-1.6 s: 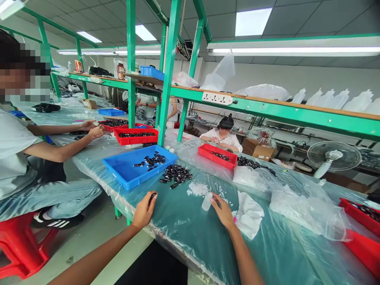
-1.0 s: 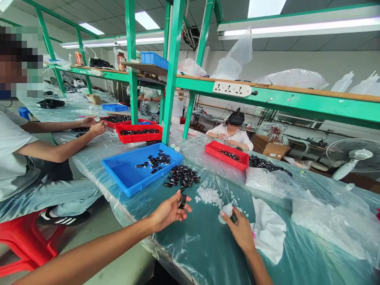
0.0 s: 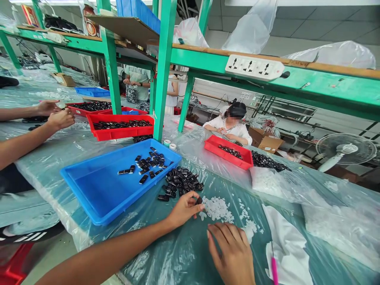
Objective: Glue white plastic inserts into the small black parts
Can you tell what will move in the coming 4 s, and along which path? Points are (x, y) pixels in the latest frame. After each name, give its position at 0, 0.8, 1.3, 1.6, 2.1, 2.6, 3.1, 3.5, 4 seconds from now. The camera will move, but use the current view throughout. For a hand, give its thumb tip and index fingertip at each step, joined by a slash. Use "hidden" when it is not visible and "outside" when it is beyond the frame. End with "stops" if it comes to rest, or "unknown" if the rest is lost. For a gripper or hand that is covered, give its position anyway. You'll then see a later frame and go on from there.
translucent glue squeeze bottle: (248, 233) (248, 233) (248, 233) (248, 233) (248, 233) (238, 230) (233, 225) (227, 230) (227, 230)
small black part: (198, 202) (200, 206) (203, 211) (203, 212) (203, 212) (203, 214) stops
left hand: (206, 205)/(201, 202) (206, 211)/(206, 206) (208, 216)/(209, 212) (206, 216)/(208, 213) (208, 220)/(208, 212) (209, 222)/(206, 213) (208, 222)/(206, 214) (207, 221)/(207, 213) (207, 224)/(209, 217)
right hand: (211, 236)/(208, 228) (209, 225)/(201, 217) (215, 230)/(210, 221) (210, 230)/(204, 227) (258, 230)/(264, 213) (232, 233)/(232, 225) (240, 222)/(229, 218) (230, 224)/(223, 222) (226, 227)/(225, 223)

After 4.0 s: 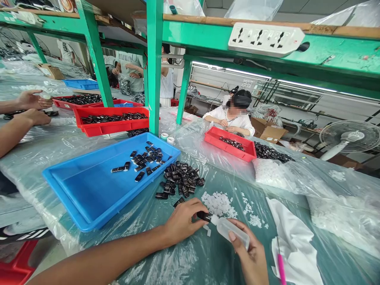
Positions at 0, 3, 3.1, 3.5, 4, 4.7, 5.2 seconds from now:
translucent glue squeeze bottle: (232, 232) (248, 231) stops
small black part: (204, 215) (210, 219) (213, 224) (211, 229) (211, 224) (210, 216) (213, 224)
small white plastic insert: hidden hidden hidden (216, 228) (215, 224) (214, 218) (217, 224)
left hand: (209, 223)/(211, 216) (214, 227)/(216, 225) (215, 232)/(218, 233) (217, 236)/(214, 245) (215, 228)/(216, 240) (214, 219)/(215, 228) (217, 230)/(220, 239)

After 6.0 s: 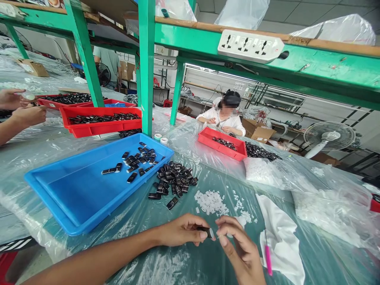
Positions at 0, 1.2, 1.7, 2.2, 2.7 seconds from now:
small black part: (206, 232) (205, 226) (199, 206) (141, 155) hidden
small white plastic insert: (212, 234) (211, 223) hidden hidden hidden
left hand: (209, 236)/(215, 241) (206, 219)/(210, 236) (201, 205)/(205, 210) (154, 156)/(150, 144) (176, 209)/(180, 199)
right hand: (222, 237)/(218, 240) (216, 227)/(215, 223) (232, 233)/(226, 222) (227, 238)/(222, 225) (226, 240)/(221, 226)

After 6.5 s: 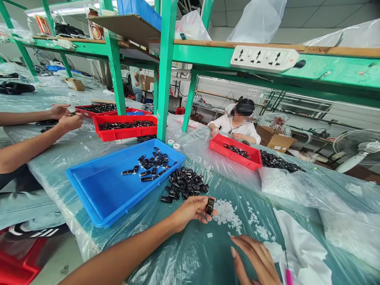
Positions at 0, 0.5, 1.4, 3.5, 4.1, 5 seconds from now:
translucent glue squeeze bottle: (272, 251) (272, 251) (272, 251) (268, 251) (264, 244) (246, 245)
handful of small black parts: (210, 207) (212, 209) hidden (203, 205) (210, 209) (214, 228)
left hand: (210, 199)/(217, 202) (213, 205)/(218, 206) (182, 192)/(195, 187) (208, 198)/(209, 202) (214, 210)/(216, 214) (221, 240)/(223, 230)
right hand: (235, 253)/(232, 240) (221, 241)/(214, 234) (220, 247)/(214, 242) (264, 249)/(263, 242) (256, 244)/(251, 235) (248, 238)/(241, 238)

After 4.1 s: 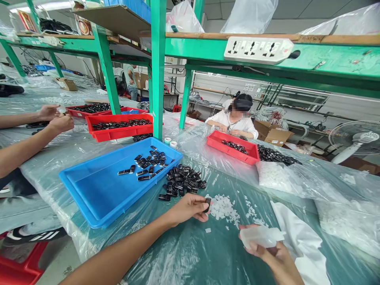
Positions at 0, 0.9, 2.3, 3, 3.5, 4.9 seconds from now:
translucent glue squeeze bottle: (260, 237) (242, 239) (241, 246) (244, 245) stops
handful of small black parts: (207, 205) (212, 224) (210, 227) stops
left hand: (211, 206)/(213, 209) (218, 234)/(221, 225) (217, 240)/(217, 231) (218, 235)/(223, 231) (219, 238)/(221, 231) (221, 241)/(220, 230)
right hand: (252, 237)/(248, 228) (244, 232)/(238, 232) (237, 241)/(237, 238) (244, 242)/(244, 236) (243, 242)/(243, 236) (245, 239)/(243, 236)

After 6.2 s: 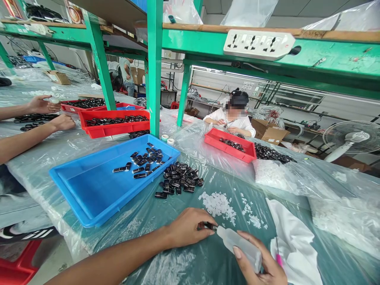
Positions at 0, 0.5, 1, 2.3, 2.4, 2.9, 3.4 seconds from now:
translucent glue squeeze bottle: hidden (239, 243) (240, 243) (244, 242) (244, 242) (252, 233) (243, 233)
left hand: (215, 233)/(220, 230) (218, 242)/(215, 230) (219, 243)/(215, 228) (219, 241)/(218, 228) (219, 240)/(218, 228) (218, 244)/(210, 236) (217, 232)/(217, 223)

